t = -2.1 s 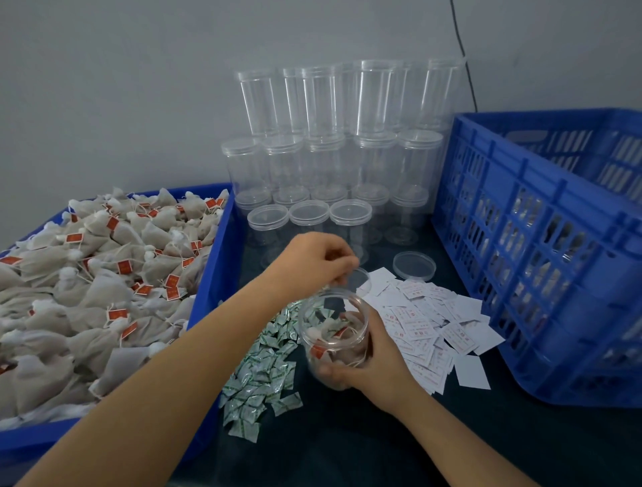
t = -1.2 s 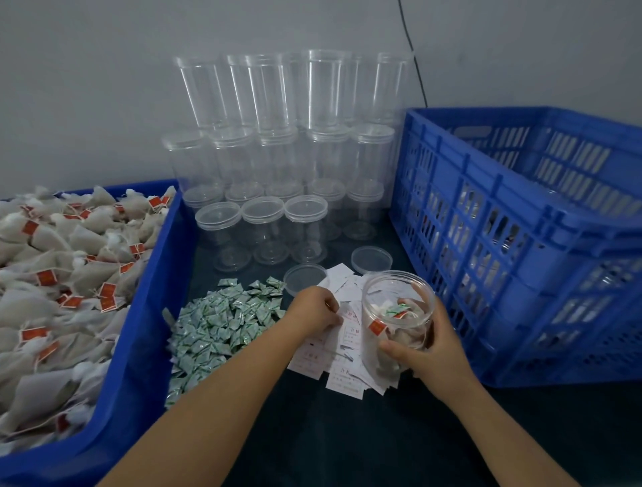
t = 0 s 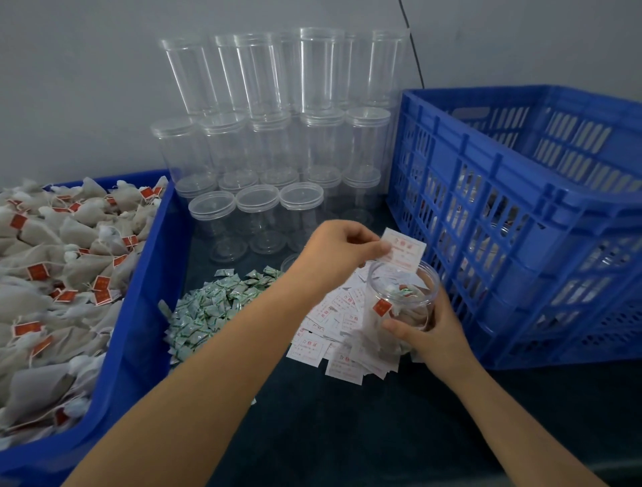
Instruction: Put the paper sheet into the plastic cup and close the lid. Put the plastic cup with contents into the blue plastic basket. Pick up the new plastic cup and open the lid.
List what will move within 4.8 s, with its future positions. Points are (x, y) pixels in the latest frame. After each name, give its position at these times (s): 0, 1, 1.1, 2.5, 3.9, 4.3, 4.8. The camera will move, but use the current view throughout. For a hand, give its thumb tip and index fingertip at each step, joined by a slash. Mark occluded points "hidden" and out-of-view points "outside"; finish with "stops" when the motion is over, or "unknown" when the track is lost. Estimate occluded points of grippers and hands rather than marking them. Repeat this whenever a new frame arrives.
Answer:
clear plastic cup filled with tea bags: (398, 309) (399, 309) (400, 310) (541, 118) (499, 176) hidden hidden
white paper slip with red print: (401, 250) (405, 287) (407, 287) hidden hidden hidden hidden
left hand: (392, 248)/(385, 254) (366, 324)/(363, 277) (382, 342)/(377, 285) (409, 171)/(426, 180) (377, 186)/(392, 187) (335, 174)/(350, 176) (209, 200)/(224, 202)
right hand: (381, 329)/(406, 272) (391, 315)/(418, 242) (390, 316)/(411, 237) (529, 85)/(554, 63) (477, 171)/(488, 156) (379, 66)/(386, 53) (280, 207)/(308, 192)

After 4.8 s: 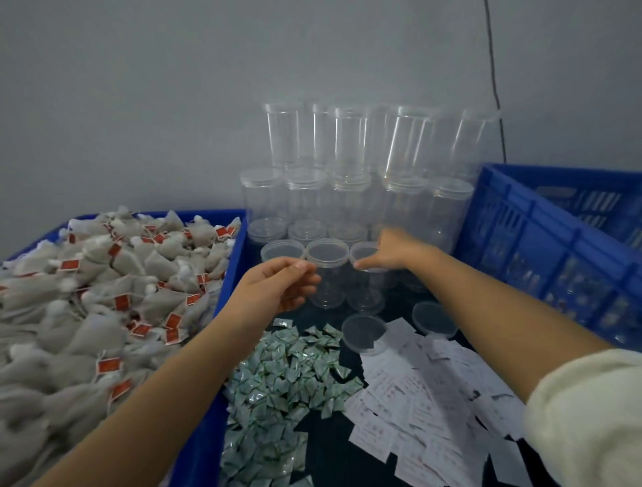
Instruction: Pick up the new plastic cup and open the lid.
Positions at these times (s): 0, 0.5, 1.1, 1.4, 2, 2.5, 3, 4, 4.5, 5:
clear plastic cup: (367, 280) (380, 273) (341, 321) (344, 326) (343, 321) (349, 338) (347, 331) (364, 336) (361, 374) (339, 317)
clear round plastic lid: (368, 254) (379, 243) (362, 317) (371, 327) (383, 325) (379, 339) (376, 332) (396, 336) (400, 333) (474, 262)
left hand: (303, 263)/(318, 268) (311, 278)/(322, 283) (352, 367)/(334, 272) (333, 368)/(335, 294) (332, 330)/(350, 291) (359, 378)/(353, 291) (341, 368)/(350, 291) (367, 389)/(363, 296) (362, 366)/(372, 353) (351, 333)/(338, 287)
right hand: (352, 267)/(382, 256) (358, 258)/(387, 237) (345, 288)/(341, 314) (357, 287)/(345, 331) (377, 304)/(359, 319) (373, 370)/(356, 303) (386, 279)/(379, 309) (410, 366)/(369, 314) (392, 364)/(382, 316) (445, 280)/(484, 243)

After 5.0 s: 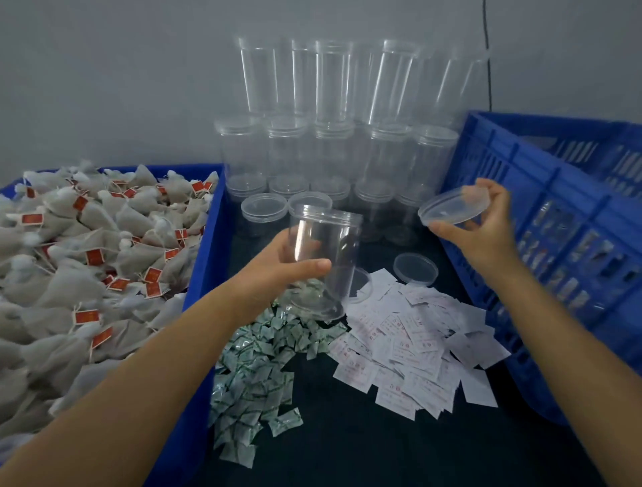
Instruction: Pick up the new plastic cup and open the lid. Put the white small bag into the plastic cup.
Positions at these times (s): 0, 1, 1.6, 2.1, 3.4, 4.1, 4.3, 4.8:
clear plastic cup: (322, 263) (324, 262) (236, 330) (243, 337) (247, 337) (253, 339) (253, 338) (247, 336)
clear round plastic lid: (454, 206) (412, 269) stops
white tea bag with red tag: hidden hidden hidden (173, 270) (233, 299) (243, 324) (244, 337) (248, 357)
left hand: (334, 273)/(321, 233) (343, 290)/(311, 227) (176, 276)/(171, 238) (183, 291)/(189, 271) (245, 304)/(239, 282) (258, 318)/(268, 297) (259, 326)/(272, 305) (245, 291)/(249, 283)
right hand: (426, 226)/(465, 188) (315, 271)/(331, 221) (214, 362)/(238, 284) (225, 373)/(244, 298) (228, 371)/(249, 295) stops

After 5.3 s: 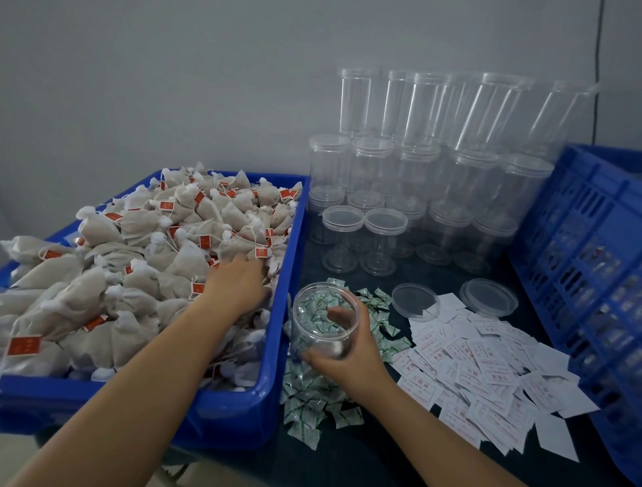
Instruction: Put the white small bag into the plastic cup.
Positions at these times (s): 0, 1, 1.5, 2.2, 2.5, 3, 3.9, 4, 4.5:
white tea bag with red tag: hidden (262, 261) (322, 282) (334, 303) (330, 348) stops
white tea bag with red tag: hidden hidden hidden hidden hidden hidden (248, 258) (254, 254) (330, 289)
left hand: (269, 282)/(259, 267) (270, 258)/(264, 253) (327, 280)/(333, 262) (337, 295)/(336, 287) (334, 285)/(327, 283) (248, 267)/(249, 256) (249, 249)/(239, 258) (255, 241)/(247, 251) (337, 286)/(331, 274)

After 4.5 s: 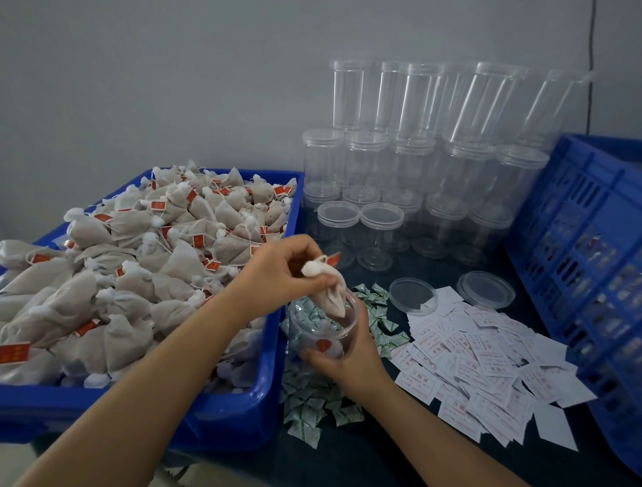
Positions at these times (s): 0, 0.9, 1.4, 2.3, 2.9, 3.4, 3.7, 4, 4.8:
white tea bag with red tag: (326, 286) (310, 326) (308, 321) (307, 321) hidden hidden hidden hidden hidden
white tea bag with red tag: hidden hidden (259, 216) (243, 197) (327, 294) (330, 327) (323, 343) (318, 330) (318, 330)
left hand: (333, 284)/(327, 271) (331, 305)/(323, 302) (263, 229)/(267, 205) (247, 220)/(246, 209) (324, 278)/(329, 279) (330, 306)/(332, 311) (347, 322)/(332, 338) (308, 243)/(312, 246) (219, 262)/(216, 259)

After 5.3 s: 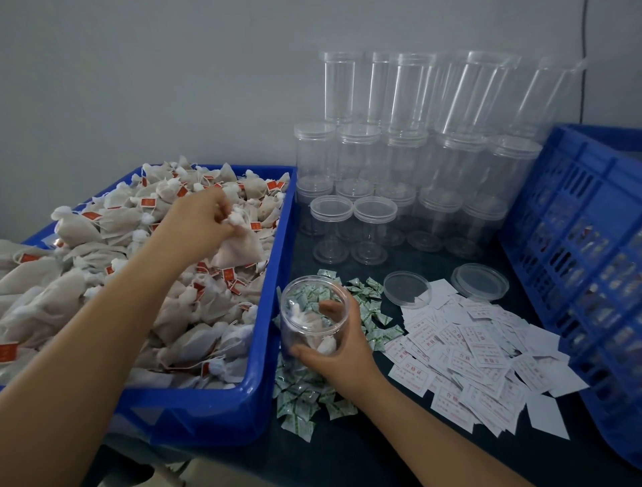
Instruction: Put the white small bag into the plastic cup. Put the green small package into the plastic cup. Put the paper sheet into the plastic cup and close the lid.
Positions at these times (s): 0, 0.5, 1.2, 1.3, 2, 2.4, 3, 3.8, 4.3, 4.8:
clear plastic cup: (313, 322) (314, 326) (314, 328) (313, 325) (428, 339) (473, 381) (467, 375) (561, 406) (578, 417) (585, 419)
white tea bag with red tag: (237, 244) (319, 284) (314, 331) (313, 338) (421, 347) (471, 385) (467, 384) (558, 418) (573, 429) (580, 432)
small green packet: hidden hidden hidden hidden hidden hidden (457, 313) (539, 383) (553, 392) (560, 395)
left hand: (243, 227)/(232, 218) (326, 266)/(332, 259) (309, 315)/(333, 320) (327, 333)/(323, 342) (376, 268)/(368, 265) (351, 300)/(350, 302) (440, 299)/(450, 298) (454, 316)/(438, 304) (460, 350)/(437, 342) (459, 344)/(446, 343)
right hand: (290, 356)/(324, 288) (291, 354)/(321, 291) (288, 352)/(324, 287) (286, 350)/(325, 283) (393, 372)/(431, 298) (450, 421)/(483, 335) (440, 413)/(471, 330) (522, 444)/(576, 362) (543, 455)/(590, 375) (544, 455)/(604, 378)

